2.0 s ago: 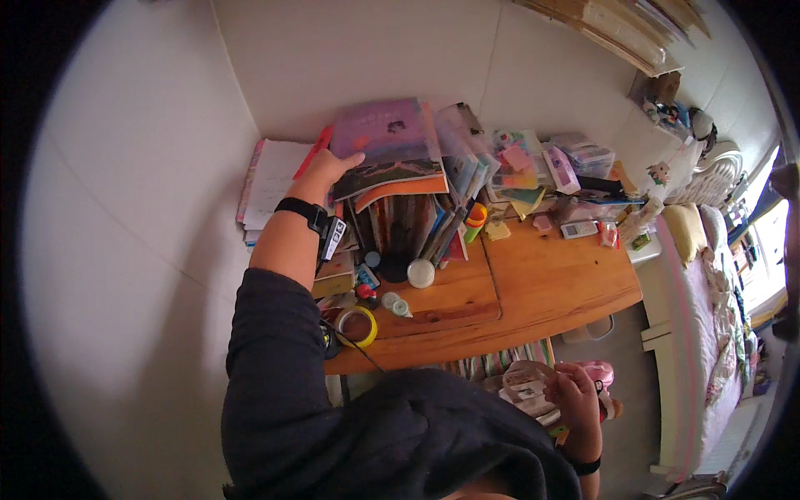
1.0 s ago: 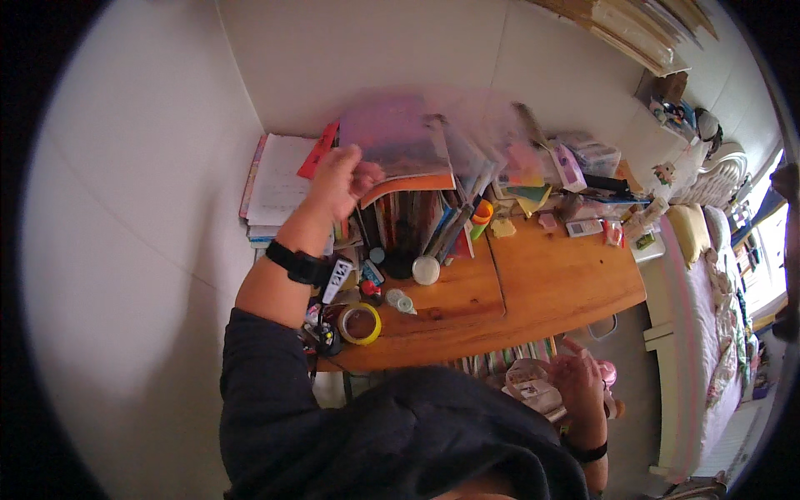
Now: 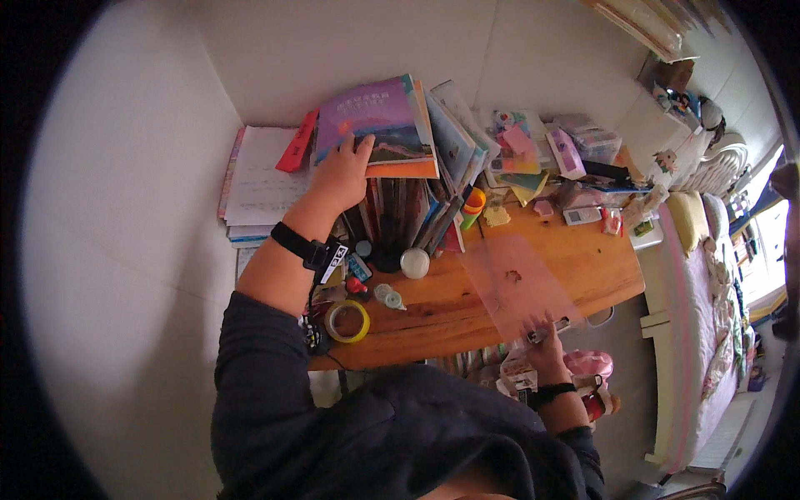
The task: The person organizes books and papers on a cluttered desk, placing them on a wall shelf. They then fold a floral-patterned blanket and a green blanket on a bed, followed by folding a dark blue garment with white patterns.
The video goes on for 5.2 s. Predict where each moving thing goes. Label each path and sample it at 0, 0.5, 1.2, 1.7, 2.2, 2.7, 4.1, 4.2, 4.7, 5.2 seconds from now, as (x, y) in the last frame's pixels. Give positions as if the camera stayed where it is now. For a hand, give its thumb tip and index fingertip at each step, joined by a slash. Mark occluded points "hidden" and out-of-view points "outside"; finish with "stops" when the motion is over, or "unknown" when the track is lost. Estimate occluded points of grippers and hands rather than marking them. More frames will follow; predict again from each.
translucent pink clipboard: (520, 282) (513, 278) hidden hidden hidden hidden hidden hidden (515, 267) (515, 267)
stack of textbooks with purple and orange covers: (374, 127) (376, 120) (563, 300) (586, 353) (566, 341) (565, 340) (556, 348) (544, 342) (508, 305) (492, 301)
left hand: (360, 173)/(370, 139) (350, 155)/(360, 133) (458, 318)/(479, 314) (510, 313)/(525, 291) (530, 329)/(535, 284) (531, 341)/(541, 285) (536, 323)/(541, 302) (531, 325)/(536, 307) (468, 319)/(469, 297) (457, 311)/(459, 300)
right hand: (545, 318)/(543, 313) (534, 319)/(537, 321) (627, 320)/(581, 261) (604, 382)/(597, 331) (571, 363)/(570, 336) (583, 358)/(566, 339) (560, 362)/(552, 334) (553, 356)/(550, 333) (514, 319)/(531, 300) (499, 311)/(508, 297)

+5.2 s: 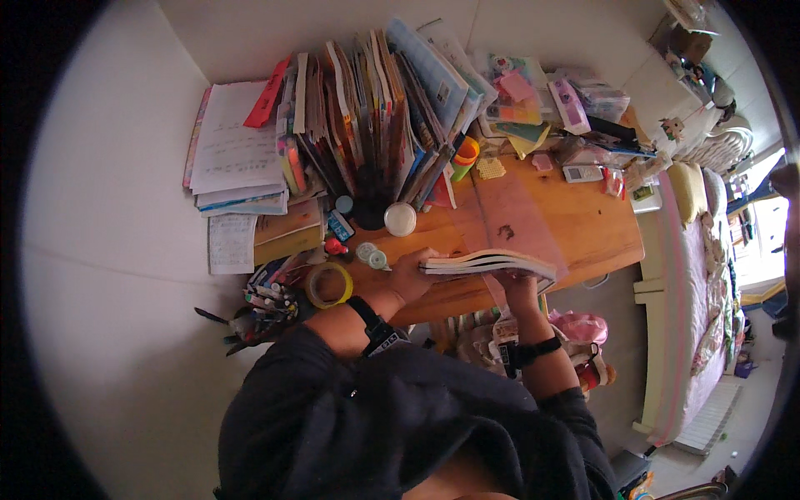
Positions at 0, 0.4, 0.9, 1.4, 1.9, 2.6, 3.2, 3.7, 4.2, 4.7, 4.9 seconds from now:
stack of textbooks with purple and orange covers: (488, 265) (535, 283) (515, 337) (528, 322) (526, 294) (531, 310) (573, 275) (538, 166) (484, 172) (481, 158) (460, 140)
left hand: (449, 275)/(450, 262) (484, 310)/(499, 287) (469, 324)/(491, 295) (435, 198)/(436, 177) (437, 185)/(442, 166) (450, 161)/(454, 151) (400, 140)/(393, 115) (373, 114)/(376, 111) (375, 122)/(372, 117) (377, 131)/(370, 119) (377, 132)/(379, 114)
right hand: (494, 274)/(504, 259) (568, 299)/(539, 287) (534, 353)/(527, 327) (542, 356)/(541, 325) (537, 342)/(533, 311) (547, 355)/(548, 328) (623, 359)/(626, 325) (618, 245)/(614, 192) (572, 228)/(563, 175) (543, 208)/(537, 159) (516, 181)/(512, 144)

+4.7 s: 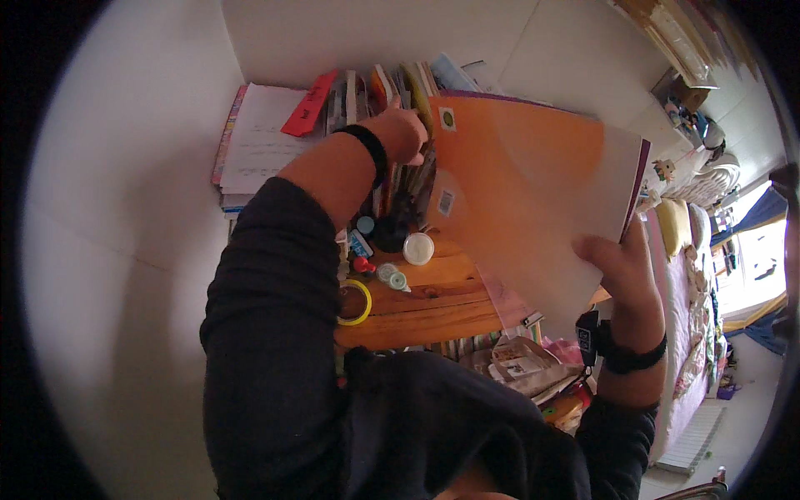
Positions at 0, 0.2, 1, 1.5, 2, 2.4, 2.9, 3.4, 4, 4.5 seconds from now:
stack of textbooks with purple and orange covers: (535, 200) (510, 177) (482, 175) (448, 139) (439, 121) (452, 109) (456, 102) (484, 95) (476, 97) (447, 119)
left hand: (416, 159)/(409, 146) (417, 160)/(416, 143) (416, 149)/(429, 122) (423, 141)/(426, 122) (416, 146)/(423, 125) (423, 140)/(425, 121) (416, 130)/(415, 121) (423, 129)/(428, 120) (418, 120)/(416, 118) (413, 122)/(413, 109)
right hand: (582, 242)/(576, 204) (559, 220)/(555, 190) (530, 240)/(532, 212) (495, 183)/(497, 120) (467, 111)/(481, 85) (460, 74)/(475, 68) (466, 71)/(458, 56) (449, 89)/(474, 47) (445, 92)/(450, 64) (455, 97)/(453, 77)

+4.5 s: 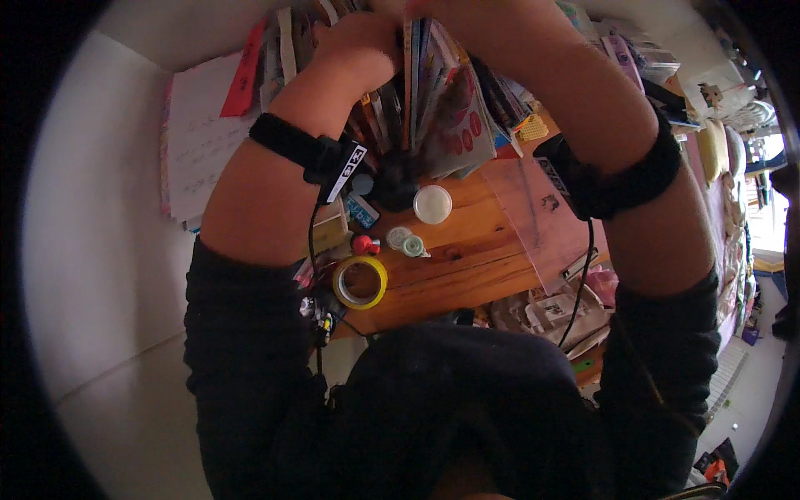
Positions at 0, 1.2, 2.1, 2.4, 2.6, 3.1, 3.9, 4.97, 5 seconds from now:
stack of textbooks with purple and orange covers: (412, 75) (415, 82) (397, 57) stops
left hand: (391, 50)/(388, 31) (414, 102)/(420, 46) (380, 67)/(388, 15) (436, 101)/(473, 26) (498, 166)/(528, 115) (489, 110)/(487, 101) (463, 134)/(477, 106) (491, 106)/(501, 90) (493, 107)/(503, 91)
right hand: (442, 8)/outside (422, 57)/(399, 19) (609, 183)/(616, 173) (556, 252)/(559, 259) (553, 253)/(549, 257) (559, 259)/(560, 256) (449, 152)/(488, 123) (468, 115)/(465, 105) (470, 122)/(467, 109)

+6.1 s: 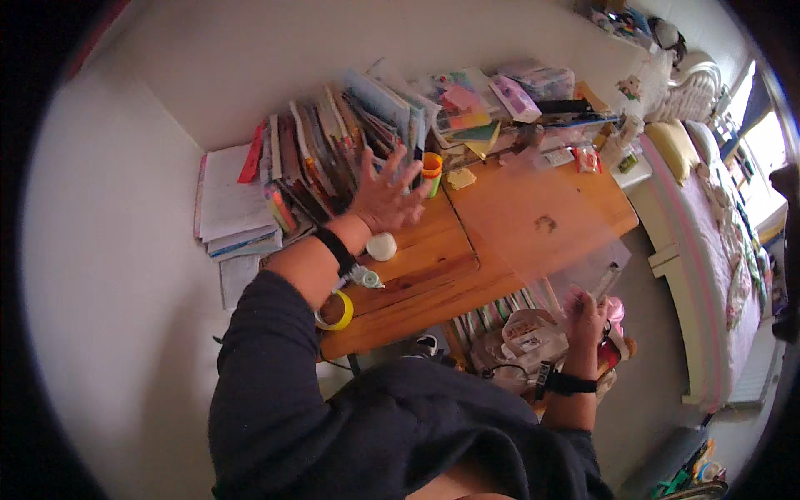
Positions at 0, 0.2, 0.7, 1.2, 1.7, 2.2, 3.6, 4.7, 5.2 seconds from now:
translucent pink clipboard: (545, 227) (537, 202) (363, 137) (308, 124) (313, 111) (421, 231) hidden hidden hidden
floral-patterned blanket: (725, 244) (725, 244) (725, 244) (725, 244) (725, 244) (725, 244) (725, 244) (729, 264) (719, 262)
left hand: (418, 206)/(426, 184) (417, 211)/(442, 199) (258, 182)/(271, 175) (248, 163)/(253, 170) (255, 144)/(249, 141) (500, 392)/(514, 373) (566, 400)/(559, 398) (694, 273)/(690, 272) (699, 271)/(695, 271)
right hand: (584, 292)/(590, 287) (597, 280)/(599, 268) (569, 231)/(543, 217) (556, 306)/(548, 297) (604, 378)/(602, 367) (592, 460)/(580, 462) (678, 420)/(675, 417) (731, 311)/(733, 317) (729, 302)/(733, 311)

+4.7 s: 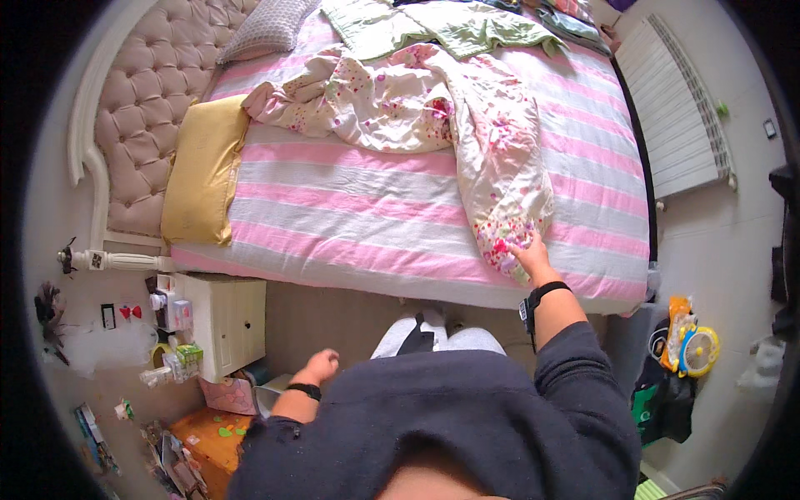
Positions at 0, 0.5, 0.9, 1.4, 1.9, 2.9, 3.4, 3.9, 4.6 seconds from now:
floral-patterned blanket: (450, 119) (444, 113) (389, 168) (430, 236) (491, 52) (454, 160) (426, 209) (434, 220) (434, 269)
left hand: (334, 361)/(336, 354) (322, 385)/(322, 381) (367, 222)/(355, 224) (425, 242)/(388, 229) (380, 117)/(384, 96) (436, 218)/(437, 211) (332, 338)/(337, 323) (305, 276)/(304, 272) (280, 416)/(275, 404)
right hand: (510, 246)/(532, 230) (507, 191)/(537, 182) (544, 321)/(516, 314) (669, 298)/(664, 288) (688, 160)/(712, 144) (526, 289)/(517, 257) (521, 299)/(521, 293) (630, 351)/(629, 346) (581, 377)/(584, 360)

